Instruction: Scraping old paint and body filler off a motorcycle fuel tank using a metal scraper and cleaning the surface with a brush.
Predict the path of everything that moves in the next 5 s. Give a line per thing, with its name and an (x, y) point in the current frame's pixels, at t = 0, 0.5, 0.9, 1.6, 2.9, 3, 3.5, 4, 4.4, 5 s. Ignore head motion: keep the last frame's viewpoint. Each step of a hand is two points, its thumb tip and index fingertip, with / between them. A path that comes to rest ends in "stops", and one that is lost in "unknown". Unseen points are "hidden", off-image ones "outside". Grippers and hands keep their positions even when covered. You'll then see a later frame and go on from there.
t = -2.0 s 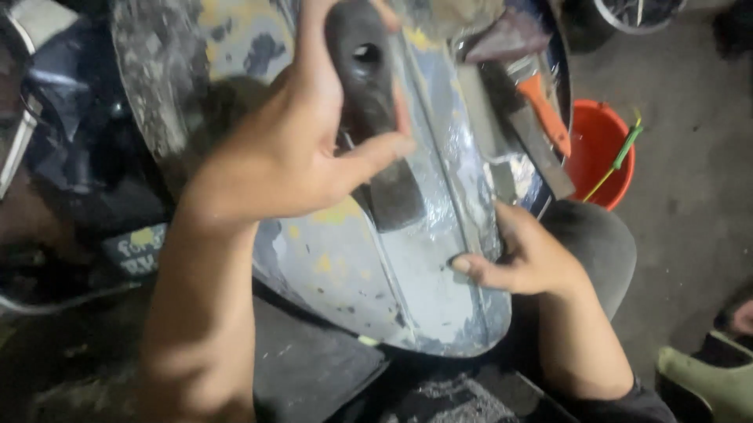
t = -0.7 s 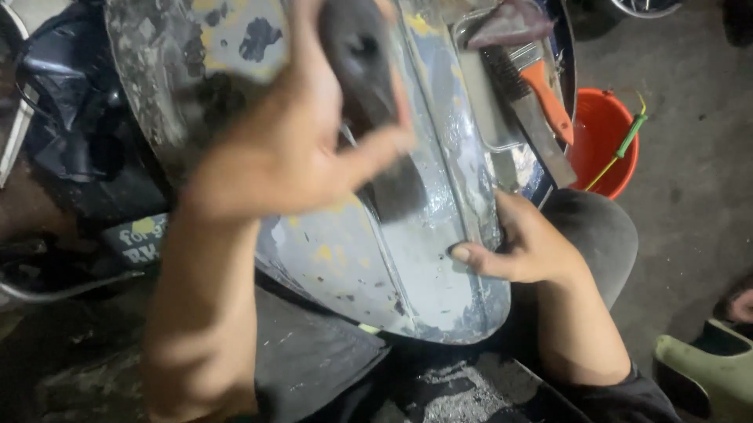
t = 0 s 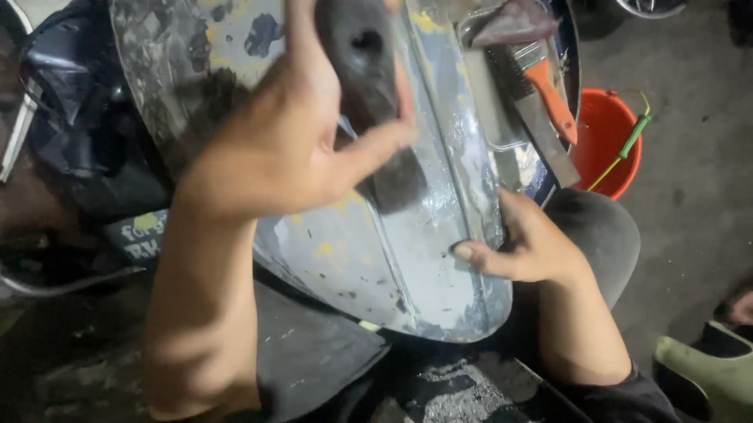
metal scraper with black handle: (375, 101) (377, 116) (368, 110) (370, 106) (373, 93) (377, 100) (386, 116) (393, 118) (370, 85) (395, 117)
left hand: (412, 130)/outside (418, 138)/(397, 26) (405, 133)/outside (408, 125)/(380, 7) (409, 104)/outside (414, 120)/outside (430, 132)/(417, 29) (429, 135)/(413, 34) (409, 104)/(360, 2) (429, 135)/(405, 49)

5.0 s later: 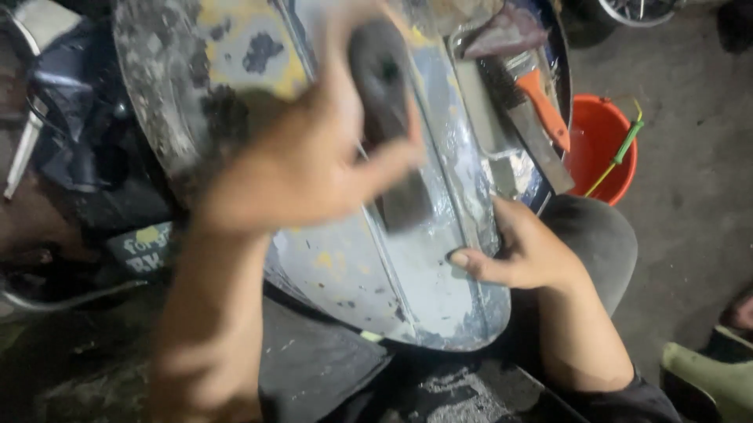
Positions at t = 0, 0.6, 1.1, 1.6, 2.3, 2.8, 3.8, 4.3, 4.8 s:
metal scraper with black handle: (391, 123) (369, 104) (344, 93) (325, 45) (339, 66) (369, 97) (390, 132) (363, 109) (357, 104)
left hand: (425, 141)/(400, 58) (404, 118)/(370, 2) (388, 111)/outside (350, 32)/outside (376, 82)/outside (417, 128)/outside (425, 169)/(367, 54) (402, 135)/(346, 19) (399, 123)/(304, 11)
right hand: (456, 262)/(445, 220) (455, 263)/(447, 229) (455, 263)/(452, 229) (455, 264)/(473, 241) (455, 263)/(449, 223) (455, 264)/(448, 218) (455, 264)/(446, 223) (455, 263)/(453, 229) (455, 263)/(462, 238)

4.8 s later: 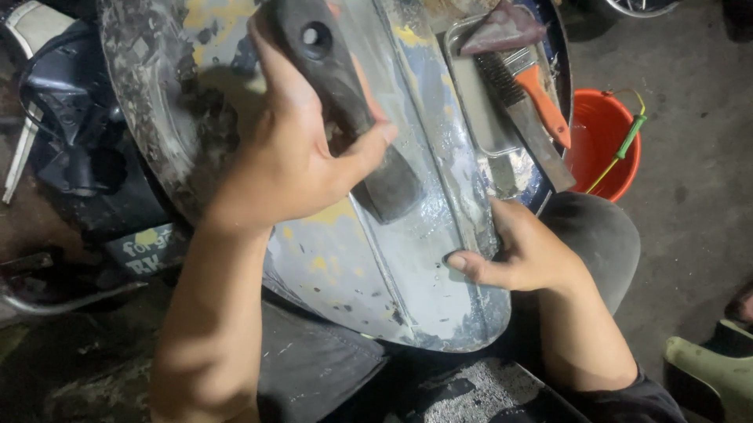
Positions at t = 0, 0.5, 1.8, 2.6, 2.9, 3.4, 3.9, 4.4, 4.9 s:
metal scraper with black handle: (347, 103) (357, 112) (355, 98) (368, 100) (371, 104) (360, 92) stops
left hand: (392, 123)/(289, 8) (398, 133)/(347, 17) (400, 111)/(325, 18) (406, 121)/(299, 2) (411, 123)/(337, 9) (408, 107)/outside (409, 115)/outside (412, 121)/outside (406, 120)/(330, 21)
right hand: (453, 264)/(460, 238) (454, 264)/(448, 226) (452, 266)/(447, 227) (454, 263)/(451, 224) (453, 265)/(450, 226) (453, 264)/(446, 222) (453, 263)/(454, 232) (454, 265)/(461, 237) (451, 265)/(450, 232)

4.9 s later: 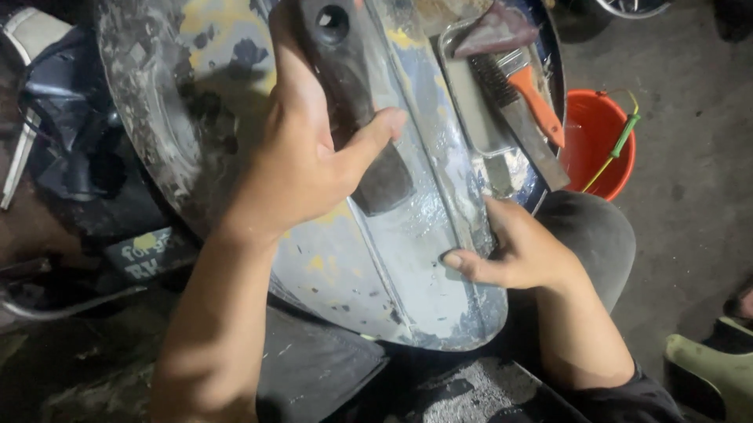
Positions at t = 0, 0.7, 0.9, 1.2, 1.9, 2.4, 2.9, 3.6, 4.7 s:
metal scraper with black handle: (353, 96) (364, 103) (355, 97) (361, 102) (359, 90) (362, 96) (335, 88) (327, 83) (322, 82)
paintbrush with orange handle: (526, 86) (526, 86) (526, 86) (526, 86) (526, 86) (526, 86) (526, 86) (540, 56) (641, 92)
left hand: (400, 120)/(324, 24) (409, 128)/(344, 73) (398, 117)/(322, 22) (406, 125)/(343, 75) (402, 109)/(292, 6) (412, 111)/(337, 21) (386, 87)/(311, 45) (380, 83)/outside (368, 78)/(299, 54)
right hand: (448, 264)/(447, 231) (451, 267)/(439, 217) (448, 266)/(439, 224) (450, 265)/(437, 212) (447, 266)/(437, 218) (448, 264)/(442, 226) (493, 150)/(503, 151) (519, 73)/(538, 8) (625, 93)/(697, 25)

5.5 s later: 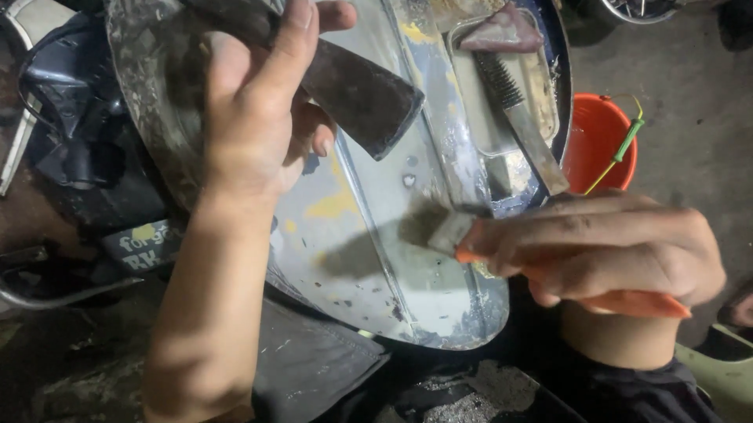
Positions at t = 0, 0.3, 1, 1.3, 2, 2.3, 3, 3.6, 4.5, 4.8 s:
metal scraper with black handle: (304, 56) (308, 56) (310, 57) (310, 58) (309, 57) (313, 62) (328, 51) (339, 62) (355, 61) (356, 59)
paintbrush with orange handle: (529, 261) (561, 260) (542, 209) (539, 263) (506, 188) (546, 233) (610, 72) (504, 138) (493, 125) (493, 125)
left hand: (300, 5)/(322, 21) (303, 8)/(330, 13) (304, 12)/(328, 9) (302, 9)/outside (304, 11)/(325, 7) (310, 14)/(323, 9) (340, 39)/(293, 0) (367, 54)/(332, 32) (410, 112)/(335, 8) (404, 103)/(335, 5)
right hand: (599, 303)/(554, 294) (711, 275)/(565, 259) (697, 246)/(570, 242) (606, 273)/(567, 283) (603, 224)/(499, 203) (707, 235)/(580, 262) (690, 55)/(658, 63) (521, 186)/(477, 154) (460, 210)/(464, 191) (460, 214)/(478, 193)

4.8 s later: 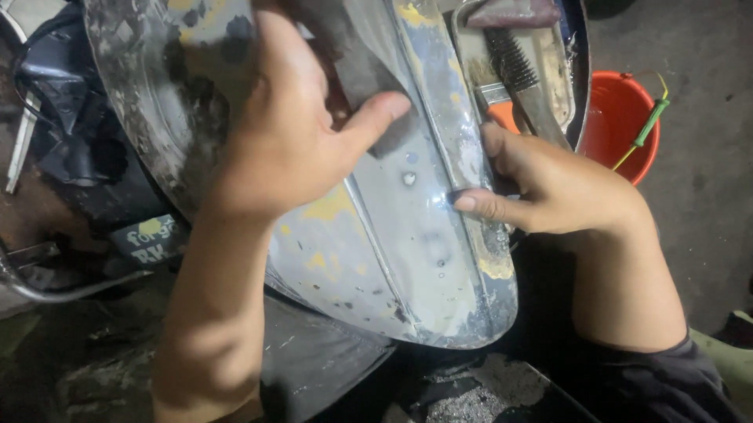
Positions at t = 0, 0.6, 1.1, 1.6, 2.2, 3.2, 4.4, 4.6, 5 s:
metal scraper with black handle: (344, 49) (343, 55) (340, 64) (345, 61) (345, 64) (355, 66) (344, 60) (343, 61) (351, 64)
left hand: (399, 96)/outside (390, 102)/(356, 18) (380, 92)/(355, 45) (381, 90)/(362, 43) (386, 97)/(361, 50) (394, 100)/(372, 49) (386, 84)/(357, 49) (389, 87)/(361, 53) (394, 91)/(364, 49)
right hand: (465, 212)/(484, 188) (464, 213)/(481, 189) (463, 211)/(489, 186) (465, 209)/(456, 179) (465, 210)/(465, 186) (465, 209)/(477, 185) (465, 212)/(471, 186) (465, 213)/(469, 186) (468, 212)/(465, 183)

